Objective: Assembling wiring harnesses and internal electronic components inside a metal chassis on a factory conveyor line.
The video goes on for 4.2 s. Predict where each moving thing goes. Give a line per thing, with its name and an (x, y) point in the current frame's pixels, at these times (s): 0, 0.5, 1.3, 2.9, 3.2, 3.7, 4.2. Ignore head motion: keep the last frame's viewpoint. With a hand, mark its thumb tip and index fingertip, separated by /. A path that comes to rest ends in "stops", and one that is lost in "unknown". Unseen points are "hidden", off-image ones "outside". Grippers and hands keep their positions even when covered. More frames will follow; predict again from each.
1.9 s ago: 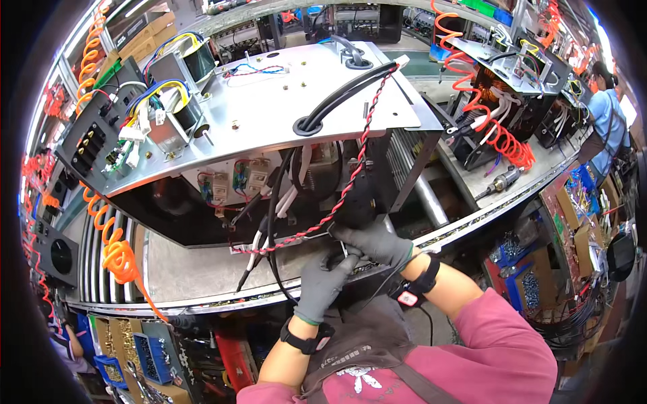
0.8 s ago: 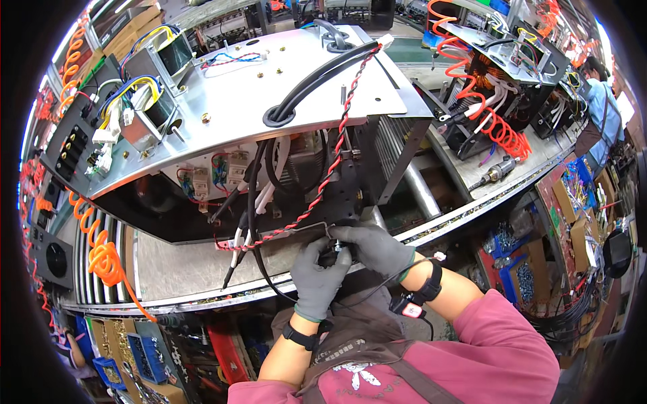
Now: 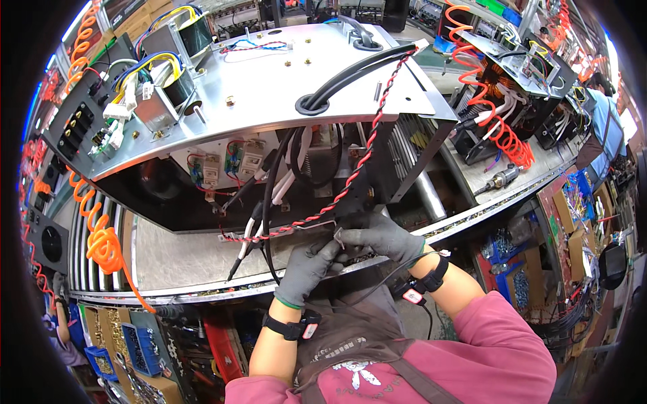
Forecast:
thin black cable with white connector: (384, 283) (385, 286) (392, 296) hidden hidden hidden hidden
left hand: (338, 243)/(340, 240) (341, 238)/(344, 234) (338, 243)/(334, 236) (359, 242)/(357, 236) (367, 210)/(358, 198) (386, 209)/(377, 195) (377, 205)/(368, 188)
right hand: (343, 233)/(336, 236) (347, 227)/(340, 235) (358, 228)/(347, 229) (357, 229)/(364, 224) (326, 215)/(330, 207) (305, 195)/(305, 188) (321, 200)/(316, 194)

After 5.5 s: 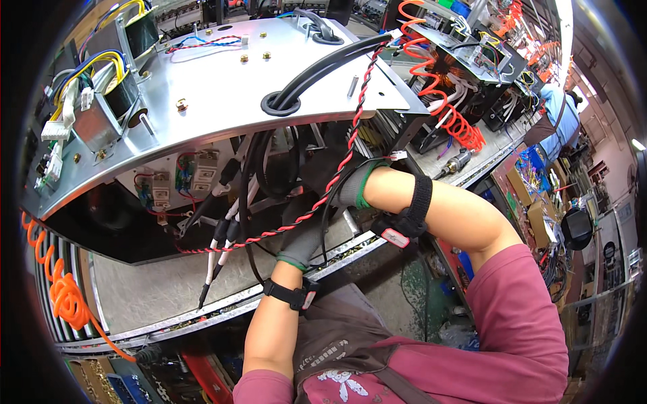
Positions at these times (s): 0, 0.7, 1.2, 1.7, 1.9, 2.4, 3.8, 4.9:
thin black cable with white connector: (326, 212) (325, 212) (322, 210) (316, 211) (307, 202) (285, 197) (279, 196) (301, 205)
left hand: (328, 208)/(323, 202) (327, 204)/(323, 200) (332, 212)/(327, 199) (327, 205)/(326, 189) (324, 202)/(318, 187) (300, 195)/(308, 182) (296, 194)/(302, 178) (323, 205)/(310, 191)
right hand: (326, 192)/(323, 184) (309, 195)/(313, 188) (304, 197)/(312, 183) (308, 193)/(310, 180) (311, 187)/(307, 178) (299, 191)/(297, 184) (298, 192)/(294, 181) (309, 186)/(303, 175)

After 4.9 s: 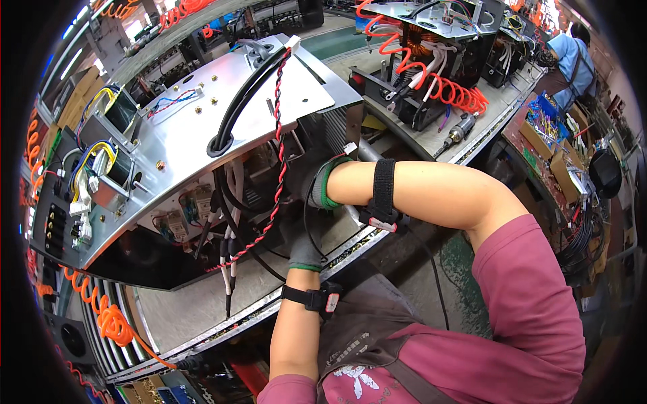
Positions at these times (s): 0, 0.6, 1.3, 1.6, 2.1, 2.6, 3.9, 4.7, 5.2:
thin black cable with white connector: (305, 210) (324, 206) (311, 204) (307, 202) (290, 206) (271, 206) (258, 205) (267, 207) (282, 205)
left hand: (330, 204)/(318, 194) (327, 208)/(313, 198) (317, 200)/(311, 192) (319, 203)/(318, 193) (321, 203)/(307, 189) (311, 200)/(299, 181) (301, 209)/(298, 192) (306, 205)/(300, 190) (311, 203)/(304, 189)

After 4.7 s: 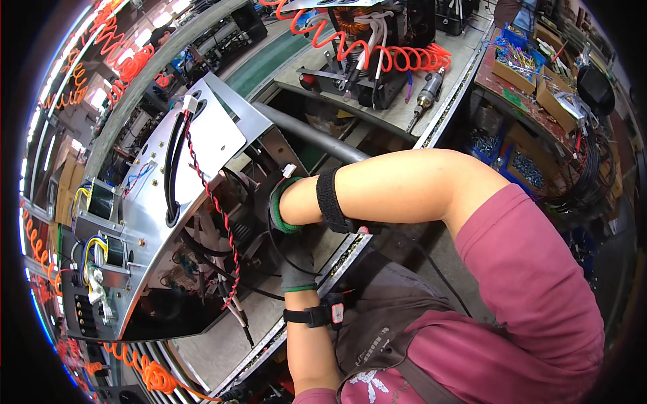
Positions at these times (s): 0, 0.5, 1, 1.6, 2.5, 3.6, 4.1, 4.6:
silver pneumatic screwdriver: (430, 91) (430, 91) (430, 91) (430, 91) hidden (434, 91) (461, 101) (460, 198)
thin black cable with white connector: (271, 227) (284, 221) (299, 214) (305, 212) (212, 159) (336, 244) stops
left hand: (298, 219)/(288, 206) (300, 217)/(291, 204) (307, 215)/(298, 206) (286, 254)/(276, 247) (271, 257)/(261, 243) (294, 357)/(279, 346) outside outside
right hand: (287, 212)/(279, 203) (288, 210)/(282, 202) (290, 205)/(284, 198) (288, 211)/(285, 199) (87, 156)/(103, 159) (437, 93)/(426, 80) (461, 99)/(453, 84) (457, 199)/(446, 183)

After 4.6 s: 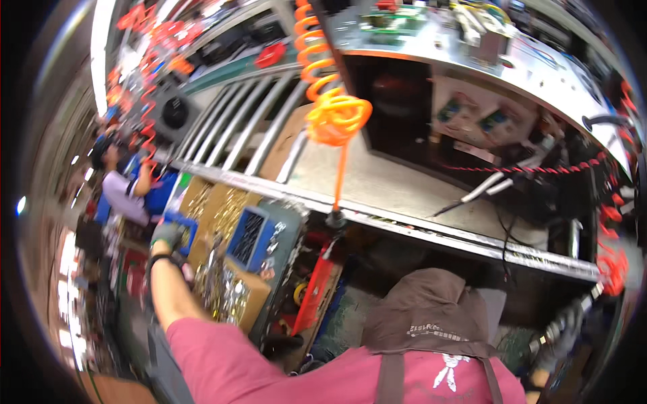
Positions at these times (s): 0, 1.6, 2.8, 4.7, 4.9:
silver pneumatic screwdriver: (566, 321) (602, 299) hidden hidden hidden
bent metal busbar: hidden (552, 199) hidden (547, 201) (548, 213)
thick black cable: (511, 217) (511, 217) (511, 217) (460, 203) (466, 209)
right hand: (568, 319)/(577, 303) (578, 311)/(600, 315) unknown

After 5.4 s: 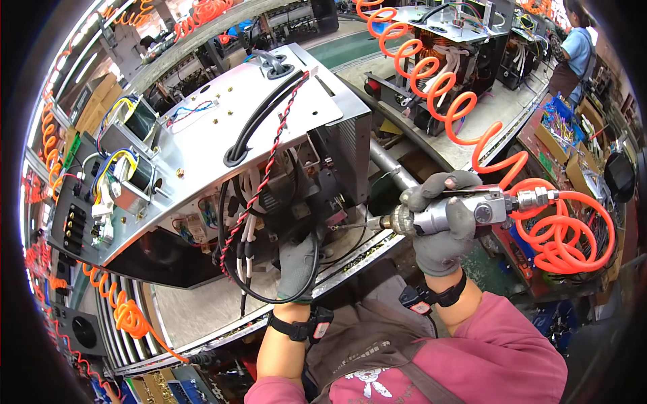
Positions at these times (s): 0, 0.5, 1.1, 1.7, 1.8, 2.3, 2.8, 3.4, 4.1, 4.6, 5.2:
silver pneumatic screwdriver: (443, 215) (426, 221) (409, 252) (366, 289) (361, 280) (362, 270) (358, 267) (450, 242) (398, 304) (385, 321) (358, 335)
thick black cable: (248, 292) (251, 288) (267, 285) (285, 274) (293, 274) (313, 262) (310, 262) (295, 260) (300, 249) stops
left hand: (317, 227)/(317, 218) (321, 224)/(322, 217) (323, 223)/(327, 218) (335, 209)/(339, 217) (335, 211)/(343, 216) (346, 209)/(354, 215) (343, 207)/(351, 216) (331, 198)/(330, 190) (221, 380)/(206, 366) outside (180, 398)/(177, 400)
right hand: (455, 206)/(453, 180) (429, 215)/(430, 187) (375, 256)/(390, 220) (334, 280)/(348, 251) (327, 274)/(338, 241) (325, 260)/(334, 232) (323, 257)/(333, 231) (464, 227)/(455, 200) (401, 284)/(395, 292) (394, 308)/(401, 309) (331, 246)/(326, 234)

